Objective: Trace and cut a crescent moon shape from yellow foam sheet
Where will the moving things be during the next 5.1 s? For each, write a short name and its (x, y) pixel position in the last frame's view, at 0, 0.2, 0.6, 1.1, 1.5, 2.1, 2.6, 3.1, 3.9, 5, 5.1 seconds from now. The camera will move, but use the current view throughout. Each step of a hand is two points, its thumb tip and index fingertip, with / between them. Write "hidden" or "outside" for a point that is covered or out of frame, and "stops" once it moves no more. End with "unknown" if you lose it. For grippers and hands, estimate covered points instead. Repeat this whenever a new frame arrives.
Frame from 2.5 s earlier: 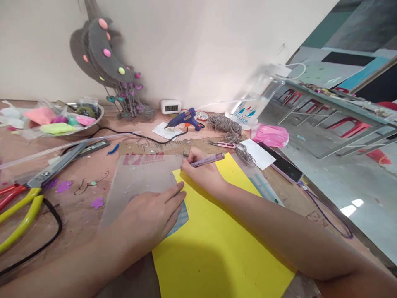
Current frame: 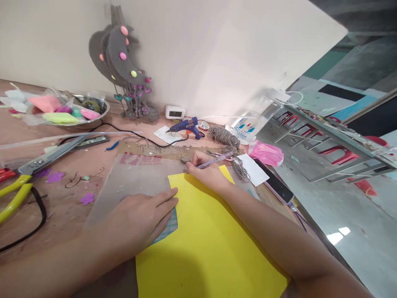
purple mechanical pencil: (211, 161) (210, 161) (209, 162) (208, 163) (210, 161) (216, 166) (199, 168) (213, 193) (212, 191) (209, 166) (208, 167)
small gray eraser: (185, 161) (185, 161) (185, 161) (185, 161) (185, 161) (185, 161) (184, 158) (189, 179) (189, 180) (190, 158) (190, 158)
left hand: (164, 212)/(175, 203) (165, 212)/(175, 203) (163, 213)/(176, 204) (164, 213)/(176, 204) (166, 212)/(176, 203) (165, 213)/(175, 203) (163, 212)/(173, 206) (154, 213)/(177, 202) (152, 212)/(179, 202) (155, 216)/(178, 200) (155, 215)/(178, 200)
right hand: (187, 164)/(197, 167) (186, 164)/(196, 167) (187, 165)/(196, 168) (186, 165)/(196, 168) (190, 168)/(199, 169) (192, 164)/(194, 167) (181, 159)/(183, 159) (195, 179)/(190, 181) (192, 177)/(188, 181) (184, 166)/(195, 170) (183, 166)/(194, 170)

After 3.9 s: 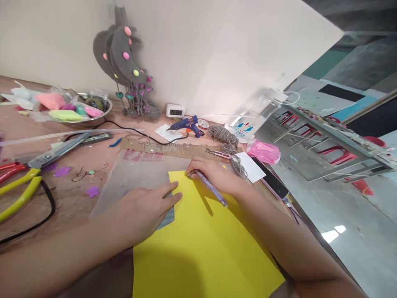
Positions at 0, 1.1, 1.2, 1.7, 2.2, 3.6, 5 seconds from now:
purple mechanical pencil: (210, 186) (207, 163) (207, 163) (208, 162) (208, 162) (205, 170) (198, 181)
small gray eraser: (189, 175) (190, 155) (190, 155) (190, 155) (190, 155) (194, 155) (185, 164)
left hand: (153, 205)/(178, 197) (156, 208)/(178, 195) (156, 208)/(178, 195) (156, 209)/(178, 195) (157, 209)/(178, 195) (160, 205)/(178, 195) (165, 204)/(177, 198)
right hand: (191, 173)/(187, 177) (184, 162)/(195, 166) (183, 162)/(194, 166) (183, 162)/(194, 166) (185, 162)/(195, 165) (195, 156)/(189, 154) (189, 162)/(182, 161)

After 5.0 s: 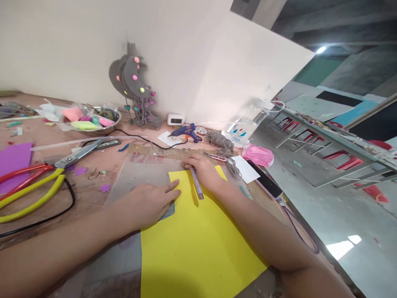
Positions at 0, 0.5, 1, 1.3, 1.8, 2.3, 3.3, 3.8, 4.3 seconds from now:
purple mechanical pencil: (196, 181) (208, 164) (204, 166) (205, 162) (203, 163) (203, 163) (205, 163) (207, 163) (209, 164)
yellow foam sheet: (197, 232) (199, 237) (196, 225) stops
small gray eraser: (185, 166) hidden hidden hidden hidden hidden (193, 157) stops
left hand: (166, 200)/(177, 196) (172, 200)/(177, 200) (167, 200)/(172, 202) (166, 200)/(175, 198) stops
right hand: (189, 164)/(182, 164) (200, 155)/(184, 163) (183, 168)/(187, 168) (185, 164)/(194, 166) (184, 165)/(192, 167) (184, 165)/(193, 167) (188, 167)/(195, 168) (191, 169)/(198, 169) (194, 173)/(201, 171)

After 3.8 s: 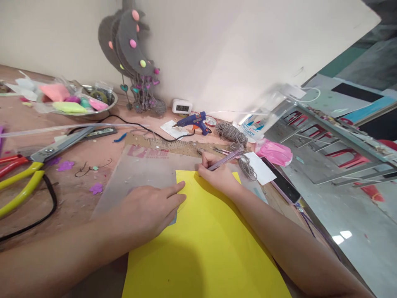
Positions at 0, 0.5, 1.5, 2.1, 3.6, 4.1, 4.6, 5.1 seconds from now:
purple mechanical pencil: (221, 161) (223, 163) (234, 173) (233, 174) (231, 189) (250, 185) (223, 201) (226, 191)
yellow foam sheet: (205, 236) (205, 236) (206, 244) (205, 239) (208, 239) (211, 246) (211, 259) (211, 257)
left hand: (170, 206)/(179, 203) (169, 206)/(180, 203) (177, 204)/(182, 195) (176, 204)/(182, 193) (176, 205)/(182, 193) (182, 206)/(184, 187) (193, 221)/(184, 218) (188, 213)/(191, 209)
right hand: (201, 167)/(210, 168) (204, 173)/(213, 172) (210, 172)/(219, 176) (210, 173)/(219, 177) (204, 188)/(217, 192) (223, 174)/(213, 189) (252, 157)/(250, 188) (267, 156)/(260, 181)

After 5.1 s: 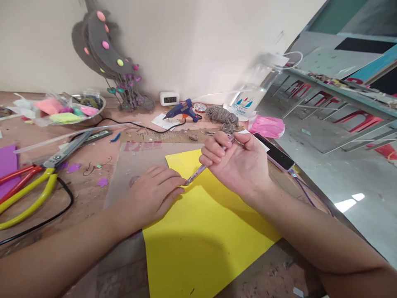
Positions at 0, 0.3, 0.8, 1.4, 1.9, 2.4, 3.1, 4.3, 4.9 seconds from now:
yellow foam sheet: (203, 219) (203, 219) (203, 219) (203, 219) (203, 219) (203, 219) (205, 223) (199, 201) (198, 201)
left hand: (181, 188)/(184, 186) (181, 187)/(185, 188) (181, 187)/(184, 189) (182, 186)/(184, 188) (182, 188)/(185, 188) (182, 187)/(184, 188) (182, 191)/(184, 189) (169, 173)/(176, 173) (169, 174)/(175, 174)
right hand: (235, 125)/(235, 148) (232, 128)/(235, 151) (232, 128)/(235, 151) (233, 128)/(236, 150) (231, 129)/(237, 151) (230, 133)/(236, 152) (201, 151)/(191, 169) (179, 170)/(192, 171) (176, 172)/(189, 173)

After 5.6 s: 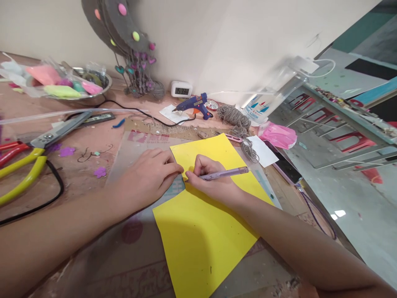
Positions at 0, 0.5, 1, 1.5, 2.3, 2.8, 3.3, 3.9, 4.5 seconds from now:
purple mechanical pencil: (218, 175) (218, 174) (218, 174) (217, 173) (219, 174) (220, 175) (222, 172) (228, 168) (232, 165)
right hand: (185, 173)/(200, 176) (186, 173)/(200, 175) (186, 173)/(201, 176) (187, 172)/(201, 175) (189, 173)/(203, 175) (189, 173)/(203, 176) (194, 170)/(207, 173) (200, 166)/(212, 169) (205, 162)/(216, 166)

